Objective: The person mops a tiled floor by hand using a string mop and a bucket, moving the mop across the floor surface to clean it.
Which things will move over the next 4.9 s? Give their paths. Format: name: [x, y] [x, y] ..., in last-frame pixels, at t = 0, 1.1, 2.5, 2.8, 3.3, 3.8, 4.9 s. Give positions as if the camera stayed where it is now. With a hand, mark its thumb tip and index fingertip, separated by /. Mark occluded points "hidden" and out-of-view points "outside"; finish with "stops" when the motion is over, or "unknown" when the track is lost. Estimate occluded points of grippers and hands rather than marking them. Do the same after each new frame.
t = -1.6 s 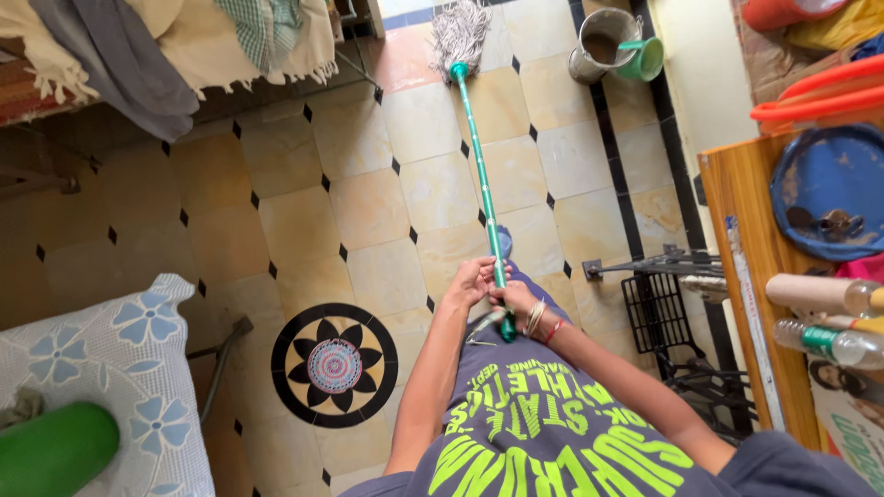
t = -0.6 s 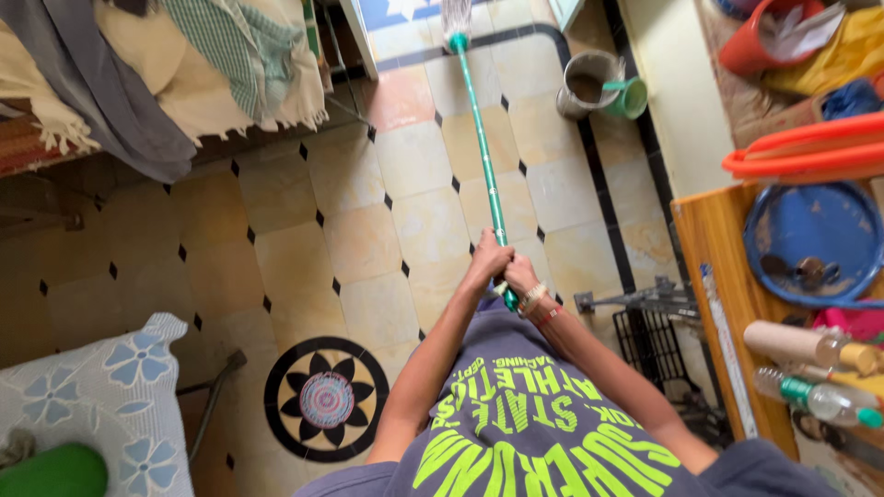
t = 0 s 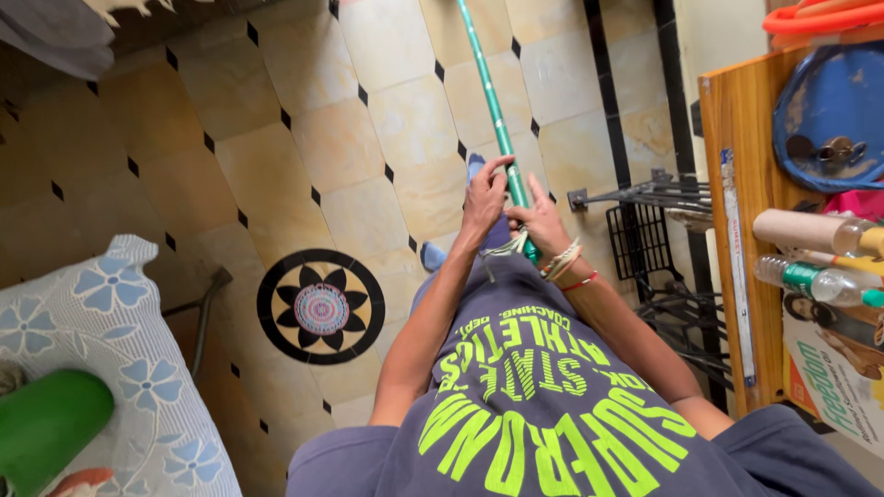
string mop with green handle: [479, 58] outside outside outside outside outside outside
left hand: [502, 175]/[510, 157] [493, 66]/[482, 84] outside outside outside outside outside/[301, 18]
right hand: [510, 211]/[517, 181] [472, 126]/[482, 139] outside outside outside outside outside/[376, 20]

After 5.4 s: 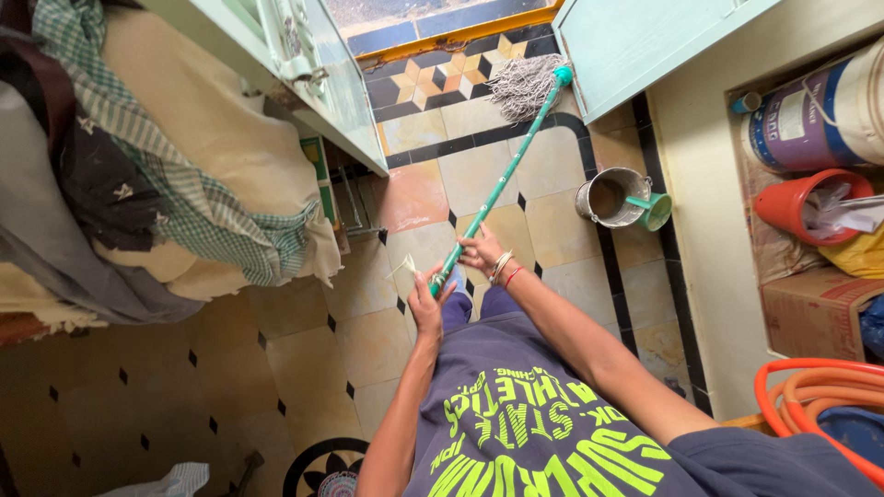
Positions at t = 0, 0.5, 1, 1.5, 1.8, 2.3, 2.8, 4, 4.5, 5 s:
string mop with green handle: [508, 171] [520, 138] [565, 59] outside [506, 25] [397, 54] [463, 16] [563, 139] [557, 220] [533, 178]
left hand: [412, 276]/[436, 268] [446, 231]/[460, 253] [548, 185]/[533, 193] [555, 107]/[549, 116] [523, 144]/[508, 140] [447, 139]/[436, 139] [527, 134]/[503, 115] [555, 302]/[549, 263] [533, 368]/[528, 337] [473, 301]/[476, 287]
right hand: [460, 243]/[473, 221] [489, 165]/[474, 171] [541, 101]/[545, 101] [516, 38]/[518, 36] [494, 90]/[497, 88] [401, 110]/[404, 108] [474, 86]/[479, 84] [541, 204]/[544, 206] [522, 270]/[526, 273] [487, 244]/[495, 237]

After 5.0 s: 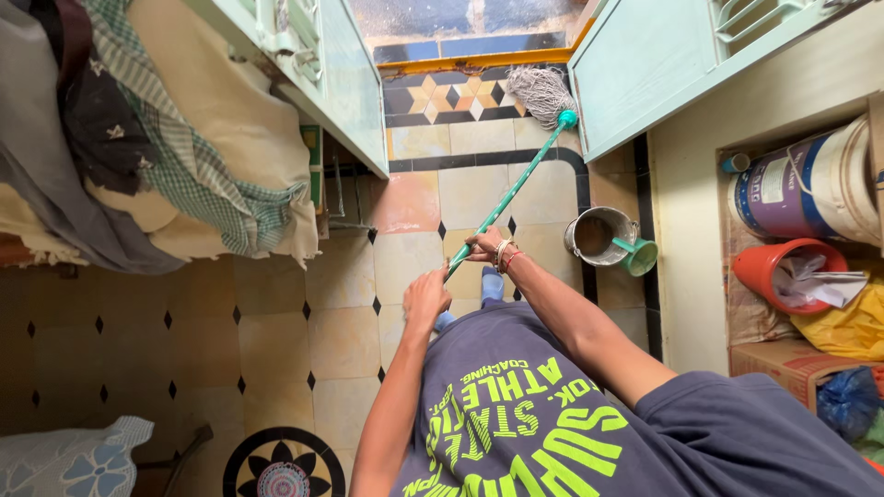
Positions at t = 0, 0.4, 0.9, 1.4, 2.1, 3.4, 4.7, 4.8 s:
string mop with green handle: [521, 182] [528, 150] [516, 169] [499, 225] [486, 307] [500, 324] [534, 253] [531, 240]
left hand: [438, 284]/[444, 272] [459, 245]/[448, 248] [471, 282]/[460, 295] [451, 349]/[434, 350] [461, 399]/[465, 384] [449, 417]/[457, 415] [487, 315]/[489, 317] [491, 289]/[493, 299]
right hand: [464, 238]/[474, 233] [467, 206]/[480, 206] [478, 246]/[506, 225] [458, 293]/[477, 282] [455, 365]/[467, 355] [448, 395]/[465, 380] [485, 311]/[498, 298] [489, 320]/[492, 304]

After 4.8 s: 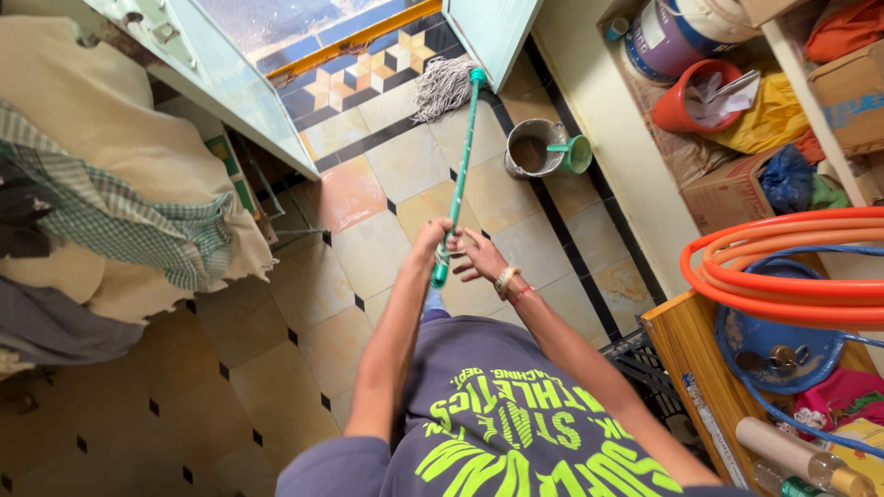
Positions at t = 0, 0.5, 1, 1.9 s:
string mop with green handle: [464, 159] [471, 119] [499, 157] [495, 159]
left hand: [452, 221]/[459, 229] [457, 164]/[460, 170] [490, 236]/[486, 237] [519, 250]/[514, 253]
right hand: [462, 245]/[460, 233] [486, 228]/[484, 221] [492, 245]/[490, 259] [510, 336]/[514, 319]

